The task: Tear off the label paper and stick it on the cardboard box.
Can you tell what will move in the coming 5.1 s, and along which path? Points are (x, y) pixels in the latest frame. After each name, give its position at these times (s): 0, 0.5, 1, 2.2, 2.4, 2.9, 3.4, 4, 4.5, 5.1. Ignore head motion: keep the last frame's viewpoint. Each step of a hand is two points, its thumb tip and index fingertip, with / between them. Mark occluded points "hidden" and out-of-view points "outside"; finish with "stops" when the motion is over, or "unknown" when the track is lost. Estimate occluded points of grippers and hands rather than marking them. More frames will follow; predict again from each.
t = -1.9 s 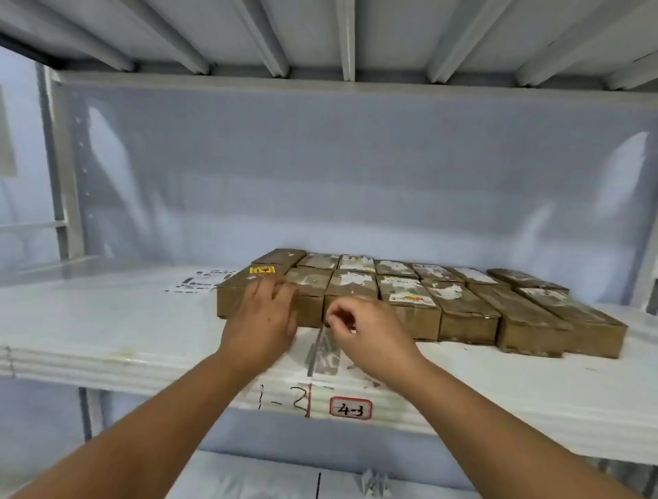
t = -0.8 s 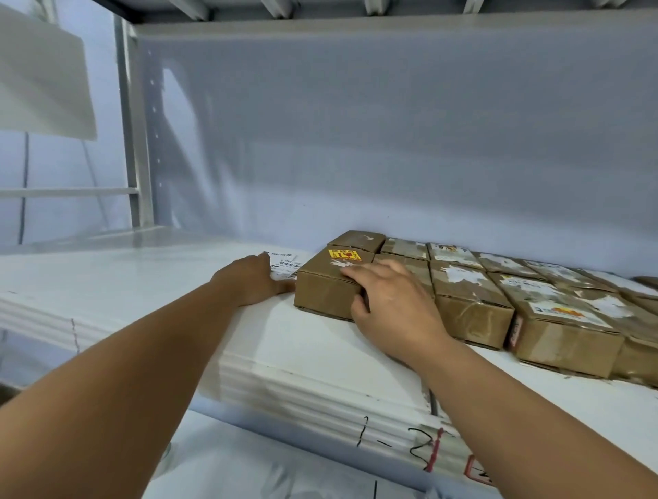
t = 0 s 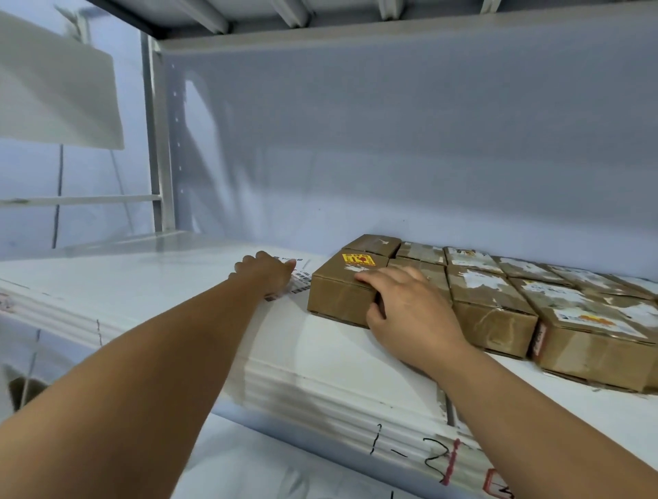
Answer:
white printed shipping label: (292, 274) (301, 270) (285, 282) (292, 287) (282, 293) (265, 288) outside outside outside outside
pile of printed shipping labels: (294, 281) (302, 277) (289, 293) (294, 290) (294, 288) (292, 303) stops
left hand: (291, 263)/(257, 264) (303, 277)/(285, 267) (290, 282)/(266, 282) (307, 293)/(268, 278) (292, 281)/(264, 270) (244, 217)/(234, 203) (476, 299)/(491, 295) (648, 362)/(652, 310) (652, 374)/(651, 357) (646, 372)/(652, 356)
right hand: (371, 297)/(350, 263) (371, 297)/(351, 263) (352, 303)/(351, 276) (355, 303)/(355, 261) (356, 303)/(354, 260) (341, 283)/(347, 261) (545, 298)/(536, 290) outside outside/(643, 346) outside

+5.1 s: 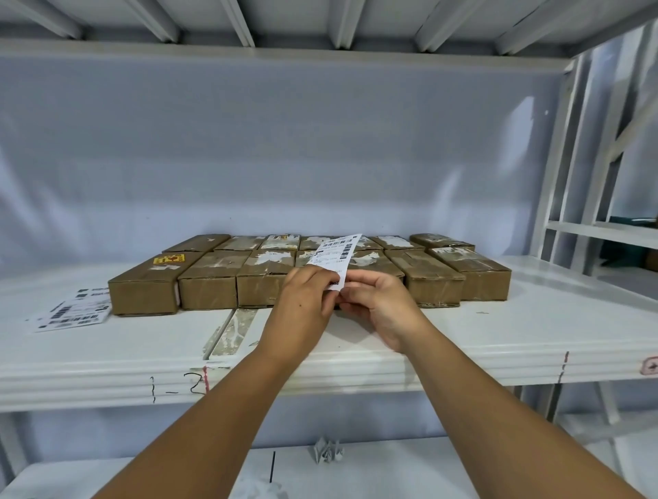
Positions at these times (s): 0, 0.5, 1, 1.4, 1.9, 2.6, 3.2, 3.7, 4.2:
white printed shipping label: (332, 262) (329, 255) (329, 254) (325, 253) (321, 255) (288, 269) (295, 241) (409, 254) (477, 274)
translucent label backing sheet: hidden hidden hidden hidden hidden (337, 286) (404, 255) (562, 287) (575, 293)
left hand: (331, 292)/(335, 282) (330, 292)/(333, 278) (334, 296)/(336, 285) (334, 289)/(336, 288) (317, 278)/(323, 281) (243, 264)/(256, 258) (232, 234)/(242, 227) (366, 241)/(380, 236) (432, 247)/(447, 249)
right hand: (337, 294)/(328, 276) (338, 296)/(330, 274) (338, 295)/(331, 276) (335, 294)/(330, 279) (337, 279)/(330, 281) (351, 285)/(347, 287) (447, 268)/(441, 261) (595, 291)/(576, 268) (579, 293)/(599, 281)

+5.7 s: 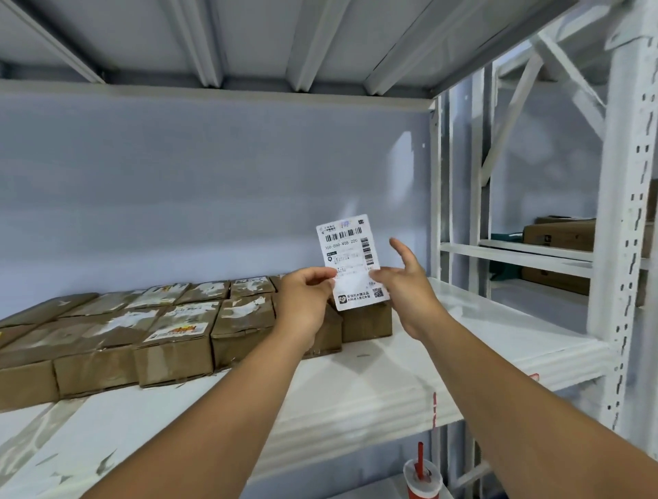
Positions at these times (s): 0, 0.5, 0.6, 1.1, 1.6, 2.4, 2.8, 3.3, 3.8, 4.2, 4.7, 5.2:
white printed shipping label: (352, 262) (360, 265) (358, 273) (356, 282) (355, 283) (356, 284) (357, 278) (357, 290) (370, 288) (369, 293) (376, 296) (378, 297)
left hand: (330, 280)/(339, 272) (347, 272)/(350, 268) (346, 278)/(349, 275) (348, 294)/(348, 287) (348, 296)/(345, 285) (346, 296)/(344, 284) (352, 296)/(350, 280) (352, 295)/(352, 268) (367, 289)/(366, 282) (368, 294)/(366, 298) (371, 299)/(356, 309) (373, 298)/(362, 307)
right hand: (371, 274)/(386, 237) (383, 278)/(378, 274) (380, 282)/(371, 277) (375, 287)/(366, 281) (378, 285)/(369, 280) (379, 287)/(368, 281) (378, 289)/(367, 283) (374, 289)/(368, 284) (401, 289)/(381, 283) (393, 288)/(380, 291) (388, 293)/(381, 293) (385, 288)/(377, 287)

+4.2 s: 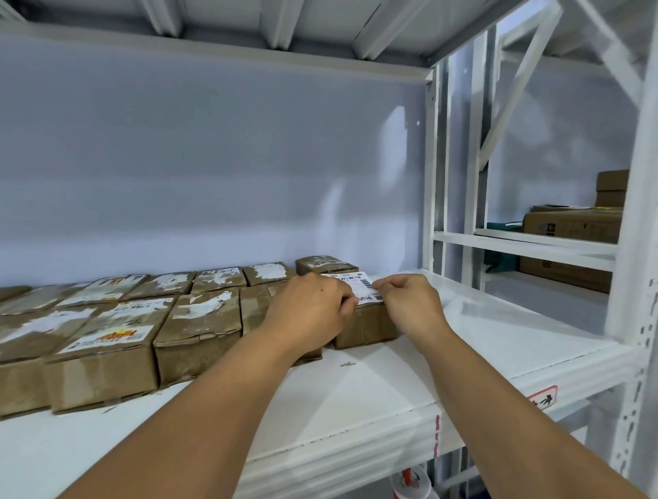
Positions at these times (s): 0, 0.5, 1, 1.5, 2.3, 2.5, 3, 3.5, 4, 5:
white printed shipping label: (356, 287) (364, 291) (366, 291) (374, 295) (389, 286) (399, 284) (415, 279) (434, 276) (448, 280) (376, 312)
translucent label backing sheet: (455, 310) hidden hidden hidden hidden (443, 279) (442, 254) (434, 273) (430, 280) outside
small brown cardboard box: (363, 315) (364, 317) (366, 317) (379, 319) (393, 308) (403, 306) (423, 306) (446, 304) (464, 299) (372, 342)
left hand: (355, 289)/(353, 293) (359, 296)/(340, 307) (361, 294)/(347, 304) (378, 309)/(375, 302) (377, 322)/(399, 282) (392, 331)/(409, 282) (400, 318)/(429, 288) (429, 329)/(437, 300) (412, 327)/(416, 313) outside
right hand: (385, 281)/(368, 285) (378, 287)/(370, 287) (375, 281)/(365, 280) (355, 280)/(340, 278) (436, 309)/(420, 293) (465, 295)/(445, 267) (433, 247)/(425, 243) (442, 276)/(424, 262) (438, 288)/(431, 280) outside

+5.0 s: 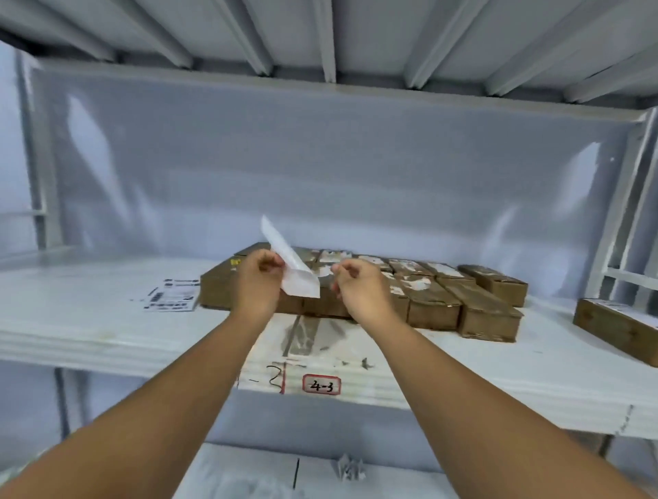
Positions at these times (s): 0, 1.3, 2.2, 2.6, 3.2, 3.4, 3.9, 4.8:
translucent label backing sheet: (289, 261) (61, 271) stops
white printed shipping label: hidden (155, 297) (147, 289) (168, 275) (177, 264) (173, 262) (165, 268) (158, 273)
left hand: (274, 272)/(284, 265) (121, 301)/(129, 303) (121, 269)/(120, 292) (179, 328)/(184, 308) (153, 269)/(165, 273) (147, 275)/(164, 272) (152, 283)/(166, 274) (144, 275)/(163, 270)
right hand: (334, 263)/(326, 270) (123, 320)/(140, 319) (158, 278)/(154, 288) (185, 261)/(183, 265) (161, 278)/(158, 270) (162, 280)/(161, 261) stops

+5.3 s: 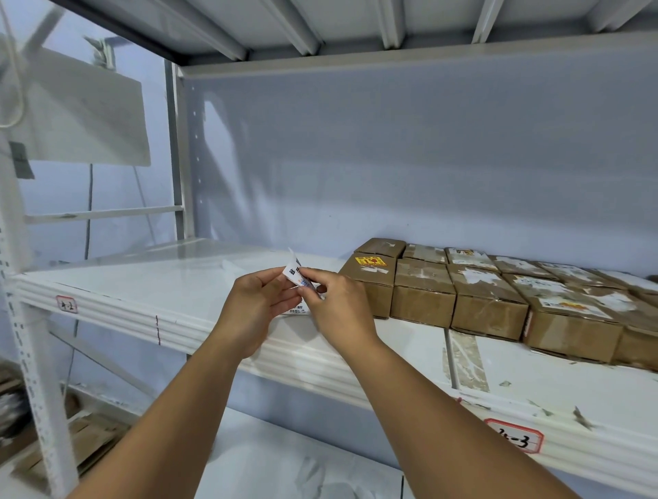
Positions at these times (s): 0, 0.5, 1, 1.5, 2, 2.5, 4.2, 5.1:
white printed shipping label: (297, 272) (298, 275) (298, 272) (297, 274) (298, 273) (296, 274) (330, 259) (329, 242)
left hand: (289, 274)/(308, 270) (294, 276)/(303, 280) (296, 274)/(306, 274) (296, 278)/(304, 278) (298, 279)/(305, 279) (295, 277)/(303, 281) (181, 276)/(192, 269) (259, 284)/(255, 270)
right hand: (301, 284)/(297, 265) (296, 279)/(295, 266) (305, 276)/(298, 265) (305, 278)/(298, 265) (305, 277)/(298, 266) (304, 277)/(297, 266) (372, 245)/(359, 258) (391, 242)/(375, 244)

